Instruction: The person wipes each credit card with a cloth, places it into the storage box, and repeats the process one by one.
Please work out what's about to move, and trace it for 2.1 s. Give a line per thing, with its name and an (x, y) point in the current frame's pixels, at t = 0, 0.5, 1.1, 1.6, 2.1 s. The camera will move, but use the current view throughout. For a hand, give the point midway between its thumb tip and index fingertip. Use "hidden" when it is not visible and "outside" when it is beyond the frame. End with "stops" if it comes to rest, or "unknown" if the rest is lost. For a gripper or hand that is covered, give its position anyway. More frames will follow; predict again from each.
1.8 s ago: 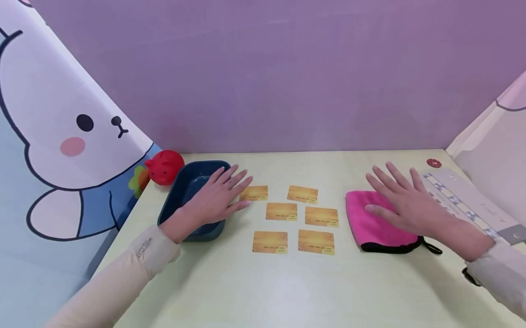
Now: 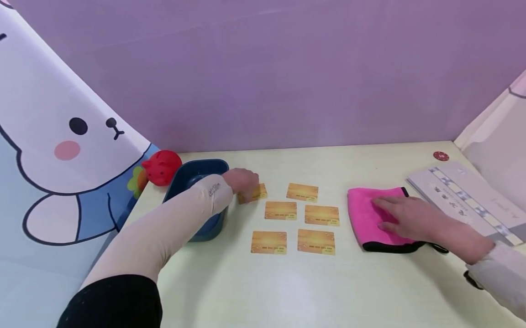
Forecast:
gold credit card: (253, 193) (252, 193) (261, 188) (276, 172) (283, 155)
left hand: (246, 195) (248, 193) (257, 189) (272, 174) (277, 154)

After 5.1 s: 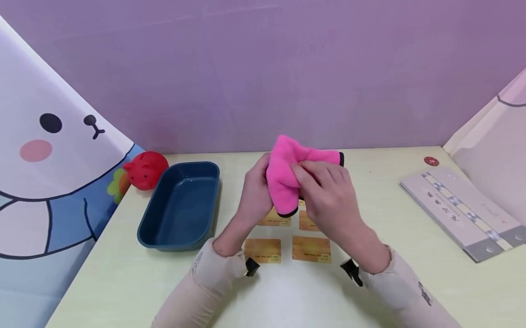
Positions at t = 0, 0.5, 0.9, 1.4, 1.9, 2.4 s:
pink cloth with black trim: (296, 171) (305, 165) (334, 153) (358, 145) (354, 146) (350, 147)
gold credit card: (296, 163) (297, 165) (299, 166) (293, 159) (287, 169) (285, 161)
left hand: (285, 166) (287, 167) (282, 160) (279, 165) (276, 166) (269, 153)
right hand: (293, 174) (305, 166) (345, 151) (370, 142) (365, 142) (361, 144)

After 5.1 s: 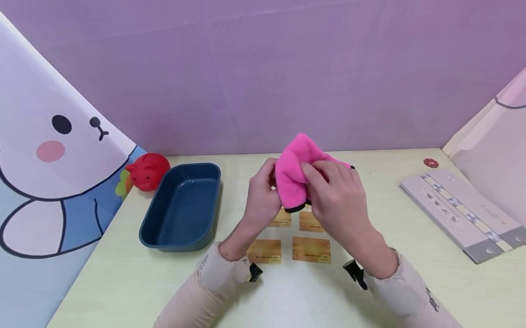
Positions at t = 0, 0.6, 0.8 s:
pink cloth with black trim: (301, 169) (316, 158) (334, 151)
gold credit card: (286, 168) (292, 172) (301, 169)
right hand: (304, 172) (323, 159) (344, 150)

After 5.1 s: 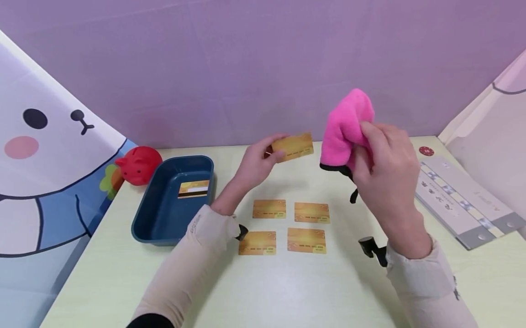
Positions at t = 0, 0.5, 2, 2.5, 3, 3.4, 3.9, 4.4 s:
pink cloth with black trim: (346, 132) (305, 150) (343, 132) (300, 156) (320, 145) (357, 130) (363, 130) (363, 130)
left hand: (287, 145) (295, 153) (276, 143) (289, 157) (283, 149) (268, 142) (278, 150) (276, 148)
right hand: (359, 132) (315, 152) (351, 136) (304, 160) (330, 148) (367, 132) (376, 131) (378, 131)

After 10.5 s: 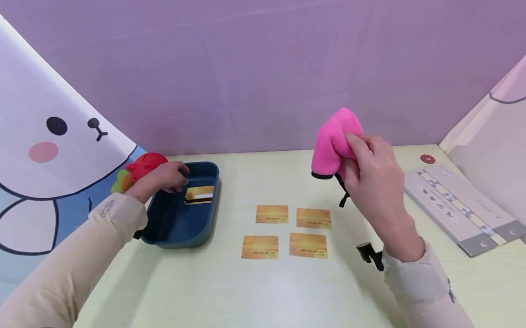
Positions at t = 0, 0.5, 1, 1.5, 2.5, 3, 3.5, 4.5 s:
pink cloth with black trim: hidden (336, 143) (336, 143) (336, 143) (341, 141) (324, 148) (308, 157) (342, 148)
gold credit card: (272, 214) (272, 214) (272, 214) (275, 214) (293, 149) (296, 155) stops

